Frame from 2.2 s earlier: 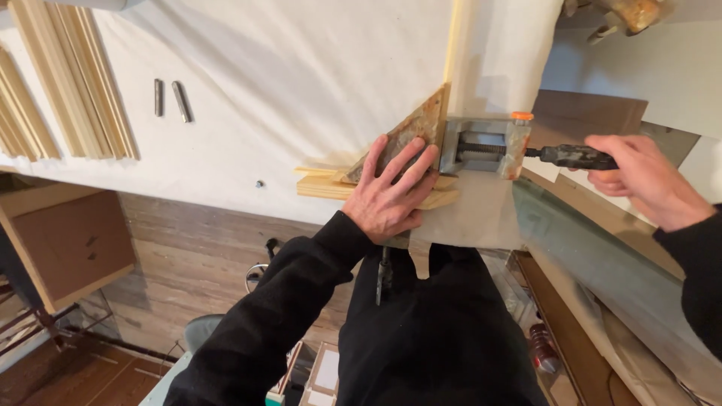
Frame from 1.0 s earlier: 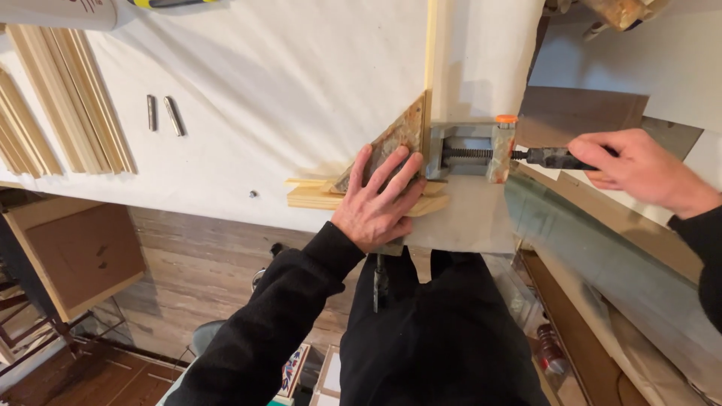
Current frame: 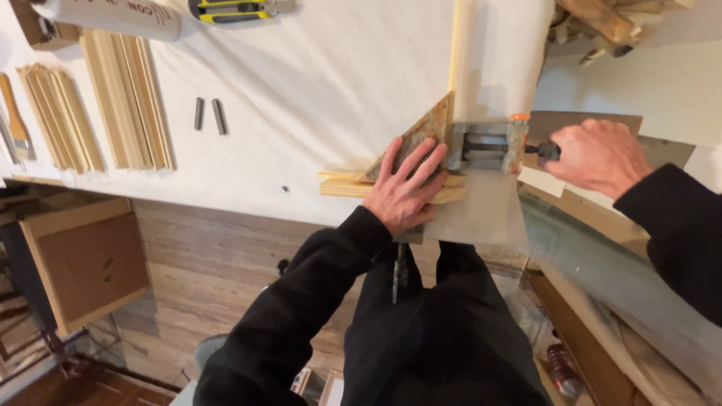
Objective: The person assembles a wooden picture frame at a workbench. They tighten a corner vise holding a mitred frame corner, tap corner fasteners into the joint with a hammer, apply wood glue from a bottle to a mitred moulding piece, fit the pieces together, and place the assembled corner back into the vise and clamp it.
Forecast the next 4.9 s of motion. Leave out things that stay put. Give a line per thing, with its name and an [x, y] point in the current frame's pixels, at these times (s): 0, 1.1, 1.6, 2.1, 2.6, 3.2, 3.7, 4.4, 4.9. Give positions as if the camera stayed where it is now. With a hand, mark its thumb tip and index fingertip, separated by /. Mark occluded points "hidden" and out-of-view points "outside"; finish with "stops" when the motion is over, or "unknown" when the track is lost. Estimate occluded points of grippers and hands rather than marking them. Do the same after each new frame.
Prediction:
black vise screw handle: [564, 151] [570, 134] stops
black vise screw handle: [398, 279] [417, 280] [418, 286] hidden hidden [437, 283] stops
thick mitred wooden moulding piece: [391, 191] [391, 191] [391, 191] [391, 191] [404, 182] [398, 183] [395, 182] stops
left hand: [425, 212]/[441, 177] [436, 200]/[452, 167] [434, 193]/[450, 162] [436, 191]/[458, 160] [333, 170]/[348, 159] [340, 169]/[354, 162] stops
right hand: [554, 162]/[571, 165] [410, 269]/[412, 278] [415, 281]/[412, 278] [397, 234]/[460, 220] [387, 204]/[456, 185] [395, 206]/[436, 187] [392, 205]/[428, 186] [392, 207]/[428, 186] [434, 186]/[459, 185]

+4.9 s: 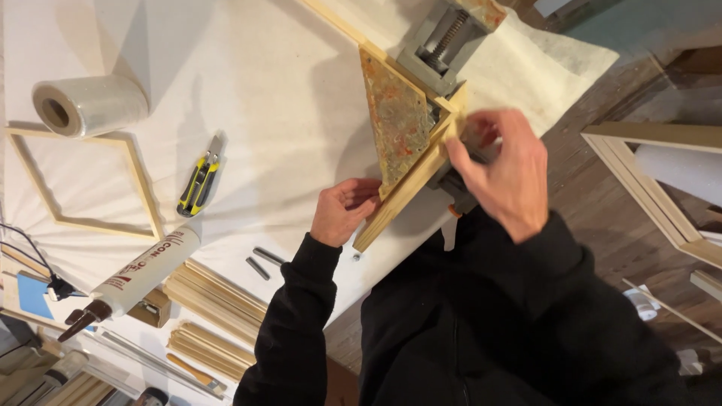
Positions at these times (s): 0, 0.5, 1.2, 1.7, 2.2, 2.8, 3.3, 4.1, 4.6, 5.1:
black vise screw handle: [516, 243] [516, 243] [516, 243] [516, 243] [516, 243] [516, 243] [584, 201] [564, 202] [553, 204] [552, 215]
right hand: [450, 148]/[470, 124] [444, 121]/[463, 116] [450, 115]/[465, 113] [465, 105]/[461, 105] [451, 121]/[459, 114] [456, 121]/[464, 115] [562, 206]/[563, 206] [538, 215]/[521, 210] [525, 217]/[519, 220] [529, 220]/[514, 223]

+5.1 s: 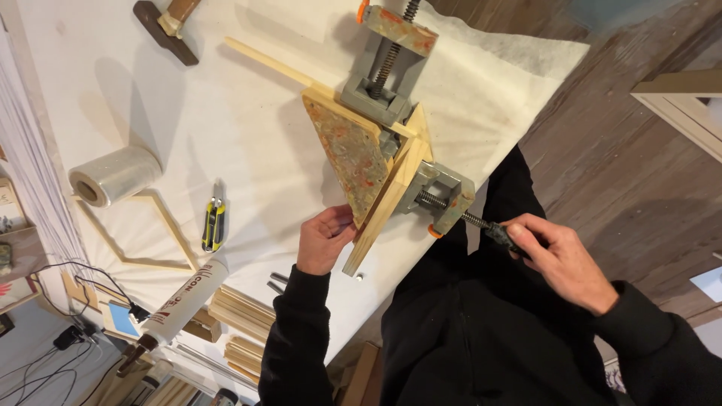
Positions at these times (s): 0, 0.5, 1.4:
thick mitred wooden moulding piece: [389, 197] [401, 197] [406, 197]
left hand: [355, 228]/[355, 208] [362, 225]/[362, 204] [429, 218]/[402, 185]
right hand: [515, 231]/[503, 233] [489, 244]/[502, 222] [511, 244]/[530, 242]

